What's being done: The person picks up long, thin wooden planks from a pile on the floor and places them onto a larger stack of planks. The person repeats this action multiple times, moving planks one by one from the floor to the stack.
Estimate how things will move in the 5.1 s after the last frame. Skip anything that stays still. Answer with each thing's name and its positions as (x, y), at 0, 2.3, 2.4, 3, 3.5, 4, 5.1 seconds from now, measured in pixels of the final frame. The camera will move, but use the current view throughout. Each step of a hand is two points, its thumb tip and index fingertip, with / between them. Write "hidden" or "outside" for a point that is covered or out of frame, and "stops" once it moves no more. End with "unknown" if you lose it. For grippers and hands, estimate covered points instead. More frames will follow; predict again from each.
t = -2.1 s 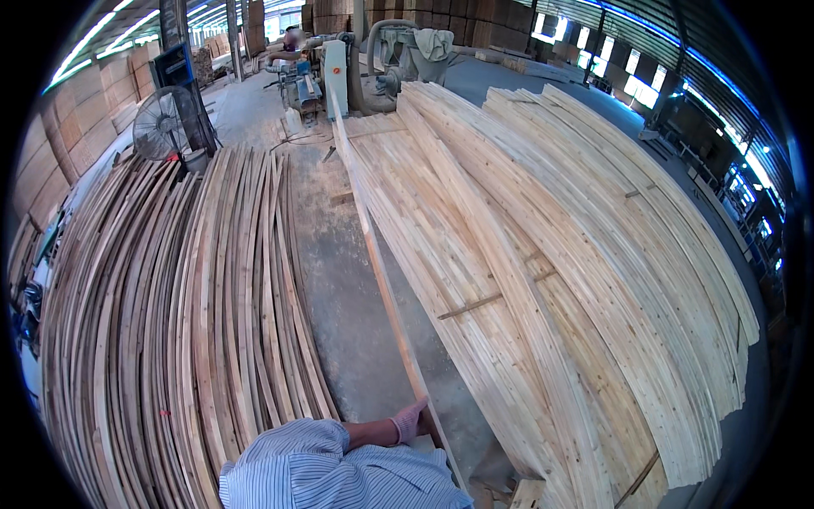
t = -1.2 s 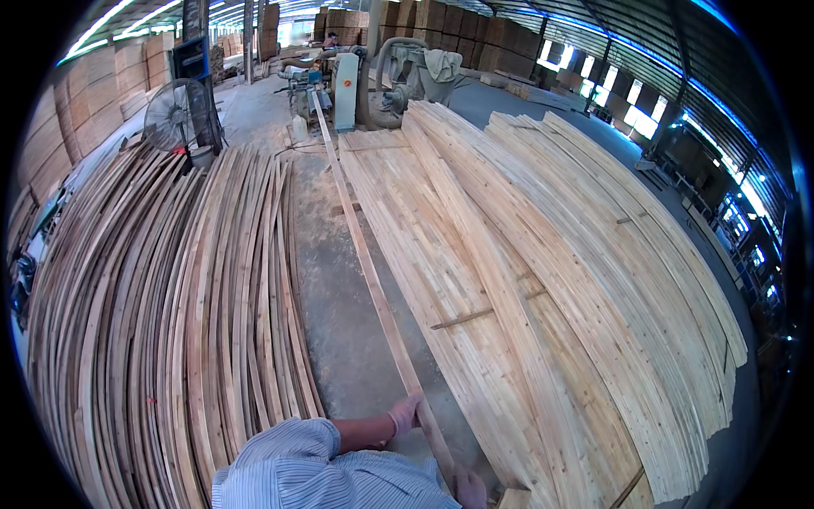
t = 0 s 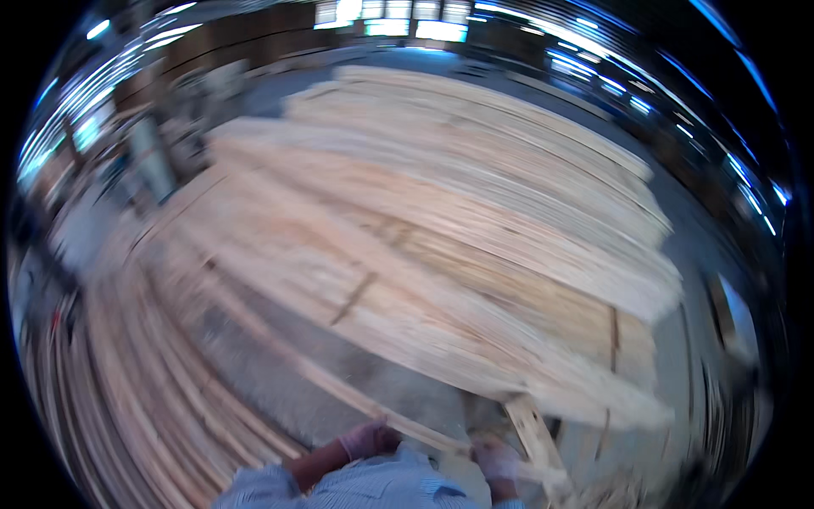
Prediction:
long thin wooden plank: (324, 379) (202, 260) (202, 260) hidden hidden hidden hidden
left hand: (383, 415)/(400, 425) (389, 439)/(392, 442) (406, 447)/(409, 448) (412, 451)/(414, 451) (401, 445)/(402, 445) (334, 424)/(333, 424) (410, 377)/(409, 384)
right hand: (478, 446)/(483, 454) (462, 506)/outside (458, 504)/outside (462, 506)/(459, 500) (463, 479)/(463, 487) (480, 431)/(480, 439) (526, 332)/(526, 335)

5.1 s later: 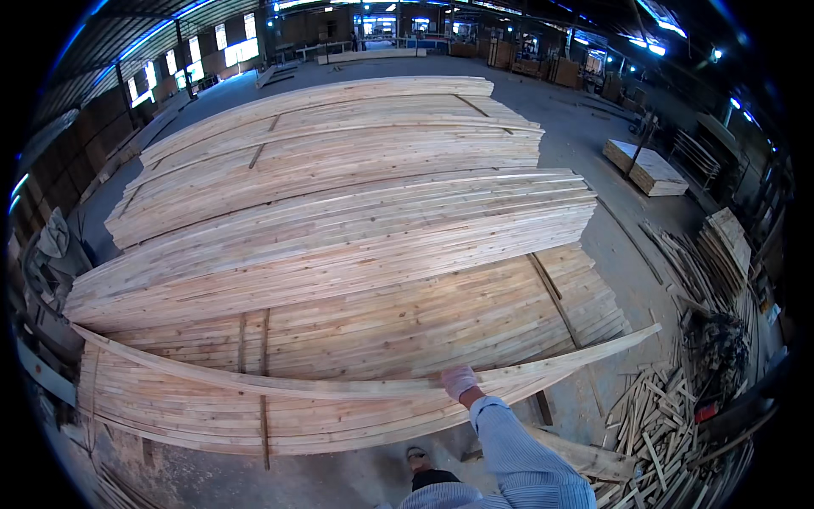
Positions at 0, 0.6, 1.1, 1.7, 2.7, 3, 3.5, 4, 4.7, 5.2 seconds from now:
long thin wooden plank: (369, 388) outside outside outside hidden hidden outside hidden hidden outside
left hand: (364, 496)/(369, 498) (318, 493)/(322, 497) (323, 501)/(328, 503) outside outside outside outside outside outside outside
right hand: (449, 381)/(450, 381) (457, 495)/(458, 487) outside (549, 506)/(549, 500) outside outside (542, 495)/(536, 493) (585, 478)/(589, 471) outside outside

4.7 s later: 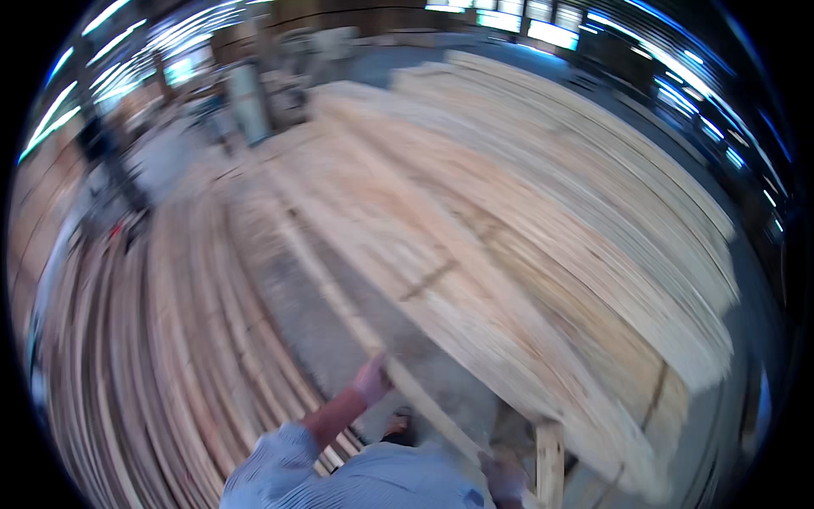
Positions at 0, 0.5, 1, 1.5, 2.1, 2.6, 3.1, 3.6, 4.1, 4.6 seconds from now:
long thin wooden plank: (347, 314) (347, 311) (316, 273) (278, 216) (301, 180) hidden hidden hidden hidden hidden
long thin wooden plank: hidden hidden hidden hidden hidden (554, 336) (510, 323) (427, 296) (380, 276) (352, 294)
left hand: (381, 352)/(396, 355) (375, 356)/(386, 364) (380, 370)/(389, 372) (327, 301)/(336, 308) (384, 352)/(385, 365) (402, 370)/(403, 377) (418, 357)/(423, 365) (432, 334)/(444, 342) (412, 342)/(425, 347) (407, 372)/(422, 381)
right hand: (485, 459)/(490, 465) (479, 455)/(484, 448) (412, 419)/(412, 419) (468, 480)/(470, 486) (534, 419)/(536, 425) (576, 357)/(578, 355) (560, 389)/(564, 383) (517, 439)/(526, 432) (501, 495)/(513, 489) (509, 484)/(515, 480)

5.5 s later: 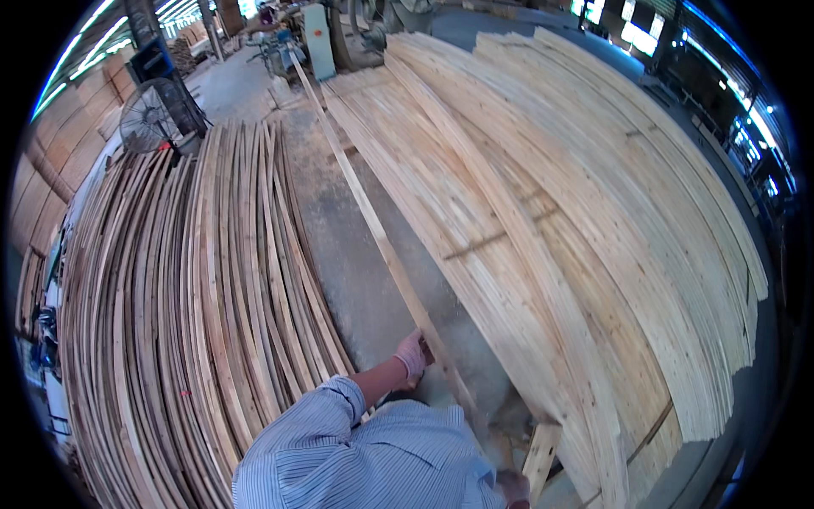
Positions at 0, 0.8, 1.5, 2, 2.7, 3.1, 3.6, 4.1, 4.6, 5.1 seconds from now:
long thin wooden plank: (396, 268) (350, 263) (362, 282) (465, 361) (490, 372) (363, 273) (356, 262) (332, 212) (360, 185) (372, 180)
left hand: (421, 333)/(435, 333) (433, 365)/(442, 370) (417, 338)/(430, 340) (431, 399)/(430, 390) (430, 399)/(429, 388) (430, 352)/(448, 366) (419, 328)/(437, 339) (400, 314)/(422, 321) (416, 296)/(428, 303) (431, 314)/(437, 323)
right hand: (499, 475)/(499, 473) (482, 457)/(484, 456) (522, 484)/(520, 483) (526, 484)/(518, 492) (515, 491)/(513, 489) (508, 477)/(510, 477) (514, 479)/(515, 483) (522, 500)/(524, 508) (494, 450)/(503, 453) (466, 374)/(475, 375)

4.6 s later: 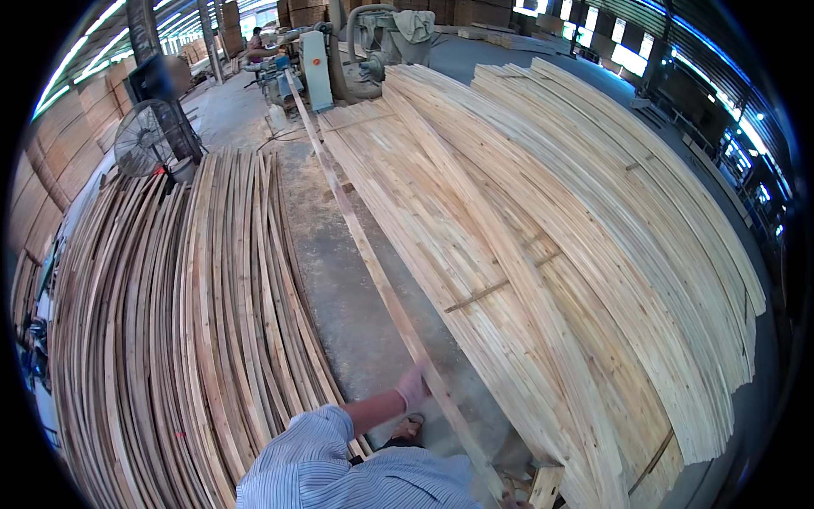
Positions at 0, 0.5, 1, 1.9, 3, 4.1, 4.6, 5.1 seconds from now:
long thin wooden plank: (385, 290) (391, 265) (375, 260) hidden (329, 94) hidden hidden hidden
long thin wooden plank: hidden hidden hidden (551, 338) (457, 260) (399, 314) (380, 307) (425, 371)
left hand: (424, 359)/(436, 365) (438, 375)/(444, 383) (388, 305)/(396, 314) (411, 404)/(414, 409) (482, 330)/(496, 345) (448, 382)/(448, 396) (411, 371)/(431, 378) (439, 393)/(447, 399)
right hand: (501, 504)/(509, 504) (474, 434)/(482, 433) (507, 482)/(507, 484) (591, 413)/(593, 409) outside/(530, 504) outside outside (476, 481)/(496, 467)

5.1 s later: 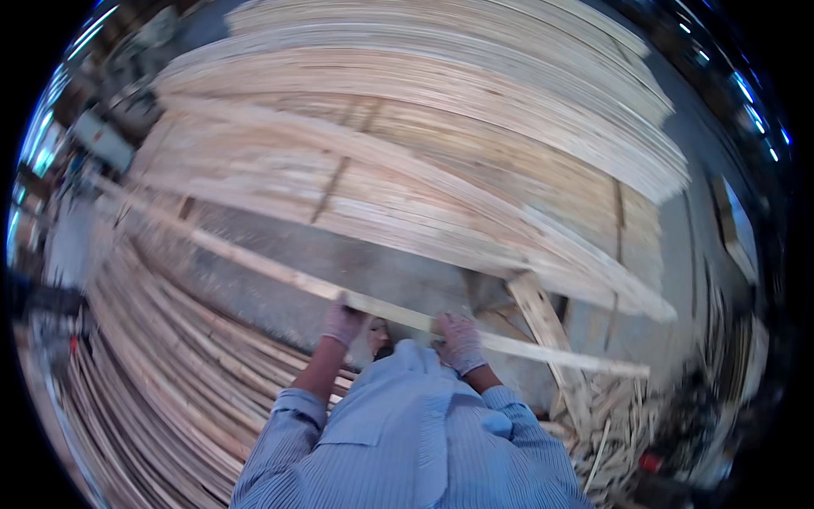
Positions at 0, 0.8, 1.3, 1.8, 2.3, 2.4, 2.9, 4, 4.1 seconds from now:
long thin wooden plank: (312, 285) (265, 261) (244, 255) (223, 256) (255, 268) (250, 267) (212, 244) (201, 220) (202, 221)
left hand: (344, 293)/(357, 292) (349, 290)/(356, 289) (314, 275)/(320, 276) (300, 277)/(310, 275) (323, 294)/(336, 296) (304, 284)/(316, 286) (322, 298)/(337, 305) (341, 304)/(360, 308) (342, 306)/(361, 309)
right hand: (439, 344)/(444, 319) (559, 371)/(569, 362) (593, 376)/(596, 373) (501, 356)/(499, 341) (453, 316)/(469, 309) (486, 324)/(504, 321) (390, 329)/(390, 323) (425, 257)/(426, 265) (425, 257)/(427, 265)

